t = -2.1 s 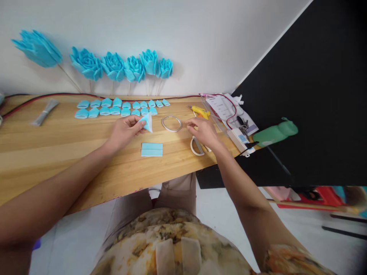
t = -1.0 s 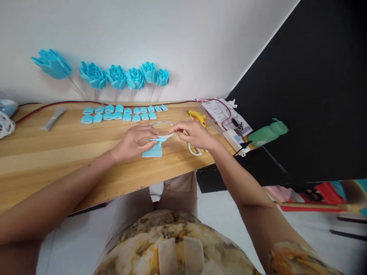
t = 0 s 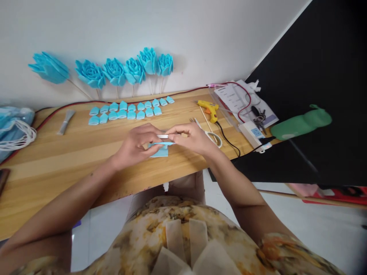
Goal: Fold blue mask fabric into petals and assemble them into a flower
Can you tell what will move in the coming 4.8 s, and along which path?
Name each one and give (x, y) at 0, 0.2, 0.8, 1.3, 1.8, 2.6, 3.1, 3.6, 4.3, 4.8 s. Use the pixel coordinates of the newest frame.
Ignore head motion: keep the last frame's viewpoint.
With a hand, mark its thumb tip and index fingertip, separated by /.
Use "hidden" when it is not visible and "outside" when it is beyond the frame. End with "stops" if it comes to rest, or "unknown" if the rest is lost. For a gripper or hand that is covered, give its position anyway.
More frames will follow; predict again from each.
folded blue mask fabric petal: (164, 144) (161, 148) (170, 155) (132, 158) (146, 160) (143, 155) (122, 161) (141, 166) (138, 166) (145, 161)
thin roll of white tape: (165, 136) (166, 137) (169, 139) (158, 146) (153, 144) (148, 142) (143, 145) (146, 151) (148, 151) (154, 144)
left hand: (164, 145)/(163, 147) (159, 148)/(156, 149) (166, 156)/(168, 155) (133, 157)/(131, 163) (146, 158)/(143, 161) (139, 156)/(138, 156) (118, 157)/(117, 163) (140, 167)/(136, 168) (136, 167)/(131, 169) (144, 162)/(144, 162)
right hand: (168, 137)/(164, 139) (176, 138)/(169, 139) (177, 145)/(166, 145) (179, 146)/(168, 145) (163, 144)/(151, 146) (156, 145)/(144, 142) (160, 145)/(146, 143) (153, 153)/(149, 159) (158, 151)/(156, 154) (164, 144)/(162, 146)

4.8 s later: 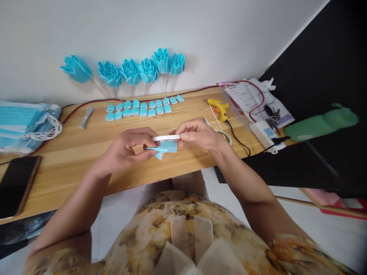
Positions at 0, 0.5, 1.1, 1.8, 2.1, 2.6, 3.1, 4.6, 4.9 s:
folded blue mask fabric petal: (159, 153) (164, 156) (155, 150) (168, 157) (169, 156) (170, 157) (171, 152) (163, 144) (163, 147)
thin roll of white tape: (166, 138) (165, 146) (164, 141) (162, 137) (161, 138) (161, 138) (158, 133) (155, 128) (158, 128)
left hand: (158, 154)/(158, 154) (164, 158)/(163, 160) (153, 150)/(151, 152) (162, 154)/(164, 157) (162, 154)/(165, 155) (165, 157)/(167, 157) (164, 152)/(165, 152) (161, 146)/(161, 146) (161, 148)/(163, 148)
right hand: (176, 138)/(174, 141) (170, 148)/(167, 149) (177, 140)/(173, 143) (177, 145)/(166, 150) (170, 147)/(165, 147) (173, 146)/(165, 149) (176, 139)/(167, 128) (216, 134)/(214, 130) (213, 141)/(215, 132)

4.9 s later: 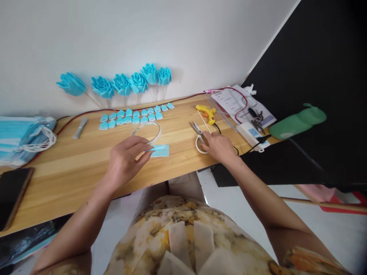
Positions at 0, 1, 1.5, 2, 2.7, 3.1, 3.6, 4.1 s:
folded blue mask fabric petal: (152, 150) (156, 152) (163, 159) (161, 161) (160, 153) (156, 146) (162, 156) (164, 160)
thin roll of white tape: (146, 133) (156, 131) (166, 138) (165, 142) (162, 139) (154, 130) (165, 137) (167, 141)
white-handled scissors: (201, 136) (183, 158) (181, 159) (184, 156) (191, 158) (211, 160) (185, 163) (184, 158)
left hand: (150, 151)/(152, 151) (153, 153)/(153, 154) (160, 160)/(161, 159) (159, 163)/(158, 162) (159, 156)/(156, 157) (155, 147)/(153, 149) (161, 161)/(159, 159) (162, 162)/(162, 162)
right hand: (203, 144)/(204, 135) (203, 154)/(171, 165) (198, 155)/(172, 167) (202, 152)/(173, 162) (217, 151)/(181, 166) (244, 172)/(191, 169) (201, 157)/(172, 172) (198, 152)/(176, 168)

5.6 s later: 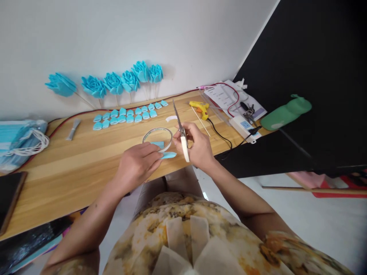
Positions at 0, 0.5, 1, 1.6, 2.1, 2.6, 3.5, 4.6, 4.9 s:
folded blue mask fabric petal: (169, 155) (154, 156) (136, 145) (151, 148) (157, 148) (159, 147) (162, 145) (168, 127) (167, 151)
thin roll of white tape: (157, 140) (153, 141) (133, 130) (144, 133) (150, 131) (152, 131) (157, 131) (175, 124) (175, 122)
white-handled scissors: (182, 134) (194, 124) (175, 133) (171, 133) (174, 132) (176, 132) (184, 128) (204, 136) (184, 129)
short strip of white tape: (171, 118) (191, 100) (162, 121) hidden hidden hidden (176, 114) (202, 122) (193, 120)
left hand: (162, 158)/(162, 159) (150, 158)/(151, 161) (134, 146)/(135, 150) (147, 149)/(148, 152) (152, 147)/(154, 151) (154, 147)/(157, 151) (156, 148)/(157, 149) (168, 128)/(165, 130) (167, 149)/(164, 154)
right hand: (173, 142)/(175, 128) (178, 136)/(182, 122) (170, 144)/(173, 125) (166, 140)/(169, 125) (169, 139)/(171, 125) (170, 140)/(171, 128) (180, 133)/(179, 125) (206, 138)/(194, 135) (190, 128)/(172, 132)

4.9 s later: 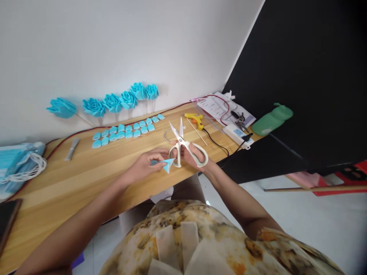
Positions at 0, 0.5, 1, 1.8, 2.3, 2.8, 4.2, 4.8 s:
folded blue mask fabric petal: (168, 164) (173, 162) (173, 165) (169, 167) (166, 165) (171, 162) (155, 148) (154, 147)
white-handled scissors: (182, 143) (179, 145) (184, 148) (182, 150) (179, 150) stops
short strip of white tape: (190, 133) (176, 132) (179, 135) (178, 137) (192, 127) hidden (162, 168) (163, 166)
left hand: (168, 163)/(165, 167) (175, 160)/(171, 165) (175, 163)/(169, 170) (169, 164)/(163, 171) (165, 162)/(161, 167) (171, 162)/(168, 167) (159, 149)/(156, 153) (157, 147)/(155, 152)
right hand: (189, 141)/(172, 145) (179, 148)/(169, 145) (193, 151)/(179, 151) (185, 136)/(183, 138) (193, 124)/(190, 130) (194, 135)/(190, 132) (165, 165)/(156, 157) (165, 163)/(157, 156)

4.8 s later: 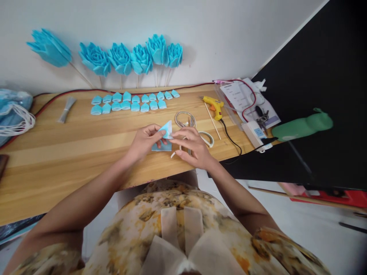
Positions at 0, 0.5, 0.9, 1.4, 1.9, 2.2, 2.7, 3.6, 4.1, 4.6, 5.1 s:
folded blue mask fabric petal: (166, 131) (167, 133) (168, 131) (169, 132) (170, 133) (168, 134) (169, 139) stops
short strip of white tape: (173, 154) (170, 157) (170, 153) (173, 151) hidden hidden hidden hidden (179, 159) (181, 159) (188, 146)
left hand: (171, 131)/(166, 136) (171, 134)/(165, 138) (172, 134)/(166, 139) (170, 134)/(168, 138) (173, 136)/(170, 140) (174, 139)/(170, 142) (175, 141)/(169, 144) (175, 144)/(168, 146) (175, 143)/(168, 146) (175, 143)/(168, 145) (176, 141)/(171, 145)
right hand: (176, 151)/(168, 142) (173, 155)/(165, 146) (174, 151)/(165, 141) (176, 148)/(166, 136) (181, 146)/(168, 134) (183, 144)/(169, 135) (185, 141)/(169, 134) (182, 148)/(168, 136) (180, 160)/(170, 131) (181, 157)/(169, 141) (188, 144)/(172, 140)

